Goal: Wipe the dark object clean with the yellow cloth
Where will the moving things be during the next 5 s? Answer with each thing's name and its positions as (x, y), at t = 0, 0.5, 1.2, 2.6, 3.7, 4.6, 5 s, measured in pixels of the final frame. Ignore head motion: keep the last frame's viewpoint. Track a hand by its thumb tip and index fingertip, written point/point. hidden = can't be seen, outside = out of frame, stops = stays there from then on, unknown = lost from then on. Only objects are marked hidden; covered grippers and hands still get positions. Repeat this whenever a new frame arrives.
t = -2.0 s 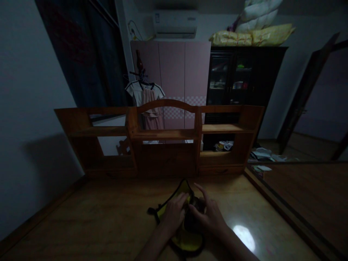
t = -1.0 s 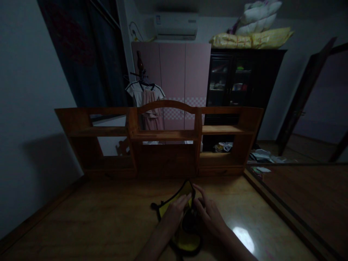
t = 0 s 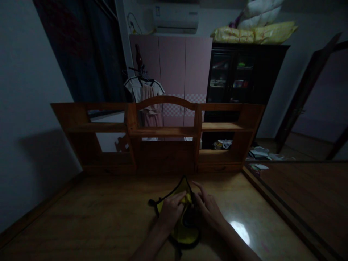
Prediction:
yellow cloth with dark trim: (178, 211) (180, 211) (179, 212) hidden (185, 207) (185, 214) (187, 213)
dark glossy rounded object: (191, 212) (193, 212) (193, 211) (194, 203) (192, 203) (192, 208) (194, 208)
right hand: (197, 195)/(195, 183) (195, 202)/(193, 185) (199, 196)/(194, 183) (193, 202)/(195, 189) (192, 206)/(195, 195) (191, 209)/(193, 197) (193, 205)/(193, 196)

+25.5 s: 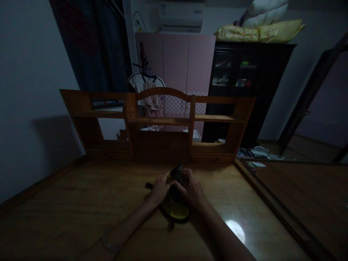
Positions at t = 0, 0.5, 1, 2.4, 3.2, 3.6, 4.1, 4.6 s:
yellow cloth with dark trim: (171, 196) (170, 178) (172, 175) (173, 175) (176, 179) (176, 179) (173, 178) (173, 174)
left hand: (174, 180)/(176, 173) (170, 179)/(169, 168) (172, 180)/(172, 168) (172, 182)/(174, 174) (174, 181)/(179, 173) (174, 182)/(180, 172) (175, 179)/(175, 171) (173, 177)/(172, 167)

